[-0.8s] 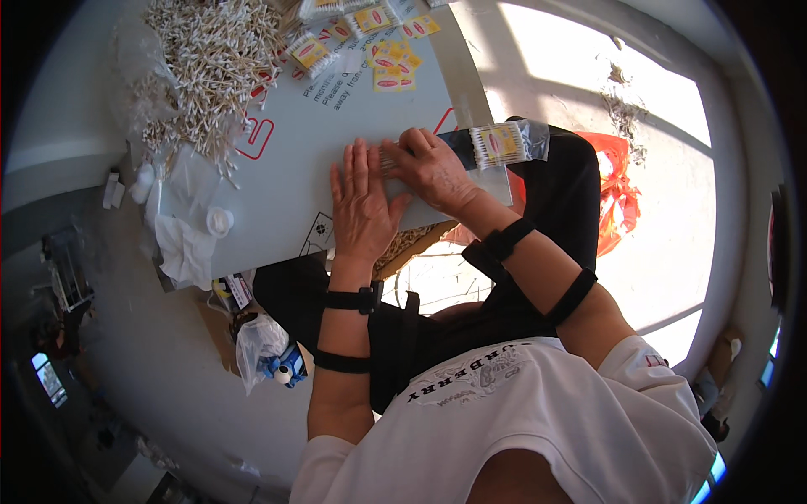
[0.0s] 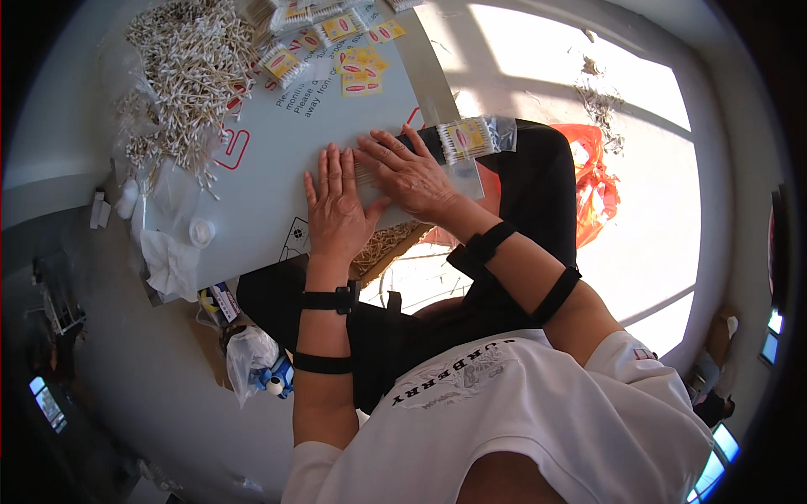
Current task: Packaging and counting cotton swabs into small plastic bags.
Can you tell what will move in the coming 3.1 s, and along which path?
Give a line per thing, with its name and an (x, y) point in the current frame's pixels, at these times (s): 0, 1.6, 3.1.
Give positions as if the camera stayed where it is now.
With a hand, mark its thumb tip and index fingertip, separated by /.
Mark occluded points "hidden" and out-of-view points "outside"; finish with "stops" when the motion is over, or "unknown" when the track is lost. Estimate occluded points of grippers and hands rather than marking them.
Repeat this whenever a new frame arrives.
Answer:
small clear plastic bag with yellow label: (473, 137) (473, 137) (452, 137)
right hand: (377, 189)/(360, 151) (403, 176)/(407, 132) (464, 109)/(455, 116)

